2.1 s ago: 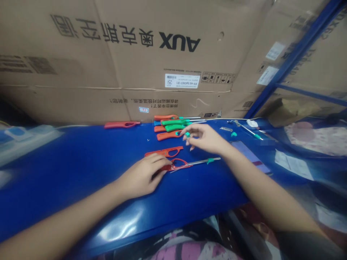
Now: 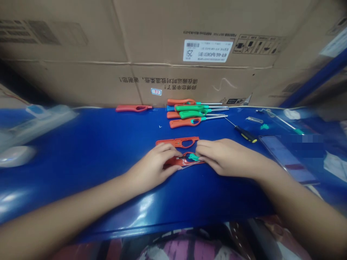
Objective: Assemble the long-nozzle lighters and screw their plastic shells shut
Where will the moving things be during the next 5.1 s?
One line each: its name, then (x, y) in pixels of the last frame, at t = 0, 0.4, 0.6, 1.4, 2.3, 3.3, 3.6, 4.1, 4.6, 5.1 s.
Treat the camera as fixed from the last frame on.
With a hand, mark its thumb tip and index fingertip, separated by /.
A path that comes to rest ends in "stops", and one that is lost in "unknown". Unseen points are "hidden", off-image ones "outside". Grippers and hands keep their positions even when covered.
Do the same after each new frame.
green plastic trigger: (193, 157) (188, 159) (188, 158) (186, 160) (188, 160) (188, 160) (188, 160) (185, 163) (185, 160) (186, 159)
clear gas tank: hidden hidden hidden hidden hidden (177, 143) (171, 140) (172, 141) (174, 144) (172, 153)
left hand: (181, 165)/(185, 159) (182, 165)/(185, 159) (182, 166)/(184, 159) (181, 166)/(183, 160) (182, 168)/(190, 163) (185, 155)/(189, 150) (180, 144)/(181, 145) (177, 143)/(174, 153) (177, 144)/(180, 147) (179, 155)/(181, 148)
right hand: (204, 157)/(205, 161) (196, 161)/(198, 163) (195, 161)/(198, 163) (198, 163)/(198, 166) (205, 149)/(199, 147) (185, 152)/(187, 151) (182, 165)/(185, 157) (189, 169)/(186, 169) (188, 160)/(190, 159) (184, 155)/(186, 156)

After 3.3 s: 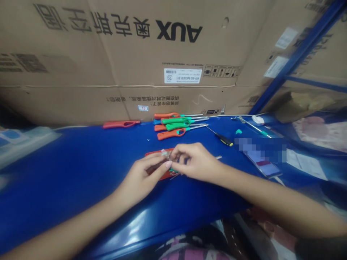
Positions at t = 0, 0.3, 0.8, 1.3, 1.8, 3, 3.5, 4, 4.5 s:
clear gas tank: (163, 155) (158, 152) (159, 153) (161, 156) (160, 164) stops
left hand: (171, 164)/(175, 159) (166, 155)/(167, 156) (163, 154)/(161, 164) (163, 156)/(167, 157) (166, 165)/(169, 159) (168, 167)/(171, 164) stops
right hand: (171, 161)/(173, 160) (170, 174)/(172, 167) (177, 177)/(174, 178) (175, 169)/(177, 168) (171, 165)/(173, 165) stops

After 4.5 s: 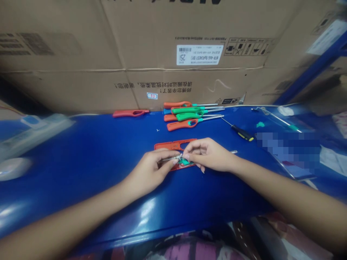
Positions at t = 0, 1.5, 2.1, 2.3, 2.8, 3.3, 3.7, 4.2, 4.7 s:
clear gas tank: (172, 158) (171, 160) (172, 159) (172, 159) (171, 160) (172, 159) (172, 160) (172, 161) (169, 167)
left hand: (179, 160)/(184, 156) (179, 162)/(184, 157) (182, 162)/(182, 155) (182, 162)/(182, 157) (181, 161)/(182, 158) (181, 162)/(181, 157) (181, 161)/(181, 157) (180, 164)/(181, 159) (176, 172)/(176, 166)
right hand: (181, 158)/(184, 158) (181, 156)/(185, 160) (183, 154)/(186, 156) (183, 153)/(185, 156) (182, 154)/(186, 158) (180, 153)/(186, 159) (181, 155)/(186, 158) (181, 152)/(185, 157) (183, 150)/(184, 153)

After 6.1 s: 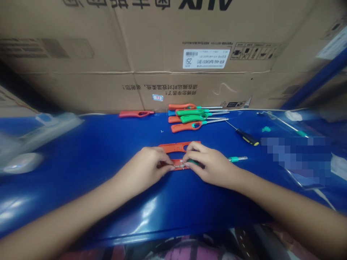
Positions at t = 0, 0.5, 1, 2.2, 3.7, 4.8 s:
green plastic trigger: (192, 161) (192, 161) (192, 161) (192, 161) (192, 161) (195, 152)
orange lighter body with metal nozzle: (180, 165) (179, 166) (179, 166) (183, 165) (183, 166) (184, 153)
orange shell cover half: (179, 147) (179, 147) (179, 147) (182, 143) (183, 163) (183, 150)
left hand: (172, 167)/(175, 168) (172, 167)/(175, 170) (172, 167)/(175, 169) (169, 151)/(172, 143) (172, 168)/(173, 162) (176, 159)/(178, 145)
right hand: (188, 163)/(185, 164) (190, 168)/(189, 169) (192, 173)/(184, 168) (197, 147)/(198, 147) (193, 168)/(186, 160) (195, 150)/(193, 150)

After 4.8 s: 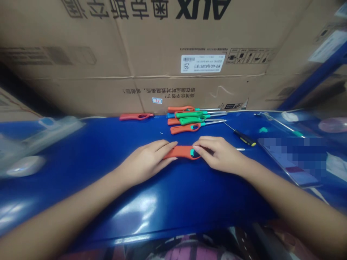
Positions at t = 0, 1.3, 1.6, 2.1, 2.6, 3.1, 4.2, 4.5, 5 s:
green plastic trigger: (192, 152) hidden hidden hidden (181, 156) (183, 159) (194, 157) stops
orange lighter body with metal nozzle: (183, 154) (183, 157) (177, 146) (181, 151) (178, 156) (181, 162) (187, 160) stops
orange shell cover half: (182, 151) (182, 155) (175, 145) (180, 150) (176, 155) (180, 160) (185, 158) stops
green nozzle collar: hidden hidden (210, 135) (201, 146) (198, 152) (198, 157) (207, 151) stops
black and yellow screwdriver: (242, 136) (242, 136) (242, 136) (242, 136) (242, 136) (242, 136) (242, 115) (192, 129) (188, 134)
left hand: (175, 160)/(177, 146) (174, 163)/(172, 159) (169, 154)/(166, 152) (172, 158)/(170, 155) (176, 163)/(171, 164) (175, 165)/(175, 161) (175, 168)/(173, 147) (165, 146)/(161, 131) (162, 143)/(160, 133)
right hand: (194, 151)/(192, 151) (194, 158)/(193, 154) (211, 139)/(210, 135) (202, 150)/(199, 147) (199, 154)/(197, 155) (197, 159)/(197, 161) (244, 116)/(250, 121) (199, 130)/(198, 123) (193, 139)/(191, 132)

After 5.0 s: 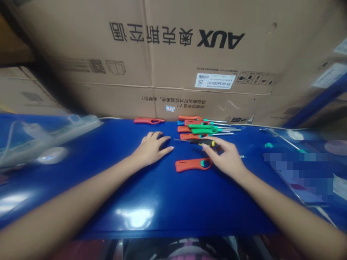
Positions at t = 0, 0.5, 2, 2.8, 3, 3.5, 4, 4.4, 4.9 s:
green plastic trigger: (203, 164) (203, 164) (203, 164) (203, 164) (203, 164) (203, 164) (203, 164) (211, 168) hidden
orange lighter body with metal nozzle: (194, 166) (194, 166) (194, 166) (194, 166) (194, 166) (194, 166) (195, 165) (200, 170) (201, 170)
orange shell cover half: (193, 165) (193, 165) (193, 165) (193, 165) (193, 165) (193, 165) (194, 164) (199, 169) (200, 169)
green nozzle collar: (216, 159) (216, 159) (216, 159) (216, 159) (216, 159) (216, 159) (216, 159) (220, 161) (225, 164)
black and yellow screwdriver: (199, 142) (209, 139) (212, 144) (215, 146) (217, 145) (211, 141) (217, 136) (214, 143) (212, 147)
small silver screw: (173, 140) (179, 146) (181, 158) (182, 159) (183, 159) (186, 161) (192, 161) (194, 163) hidden
left hand: (173, 148)/(170, 138) (183, 152)/(184, 143) (185, 161)/(186, 161) (184, 162)/(185, 163) (184, 161)/(185, 164) (188, 166)/(186, 168) (188, 176)/(189, 156) (191, 177)/(194, 167) (194, 179)/(196, 167)
right hand: (203, 146)/(201, 140) (220, 136)/(219, 140) (222, 136)/(222, 144) (222, 138)/(223, 143) (224, 142)/(220, 141) (205, 148)/(207, 122) (210, 144)/(224, 118) (205, 152)/(219, 126) (204, 158)/(215, 132)

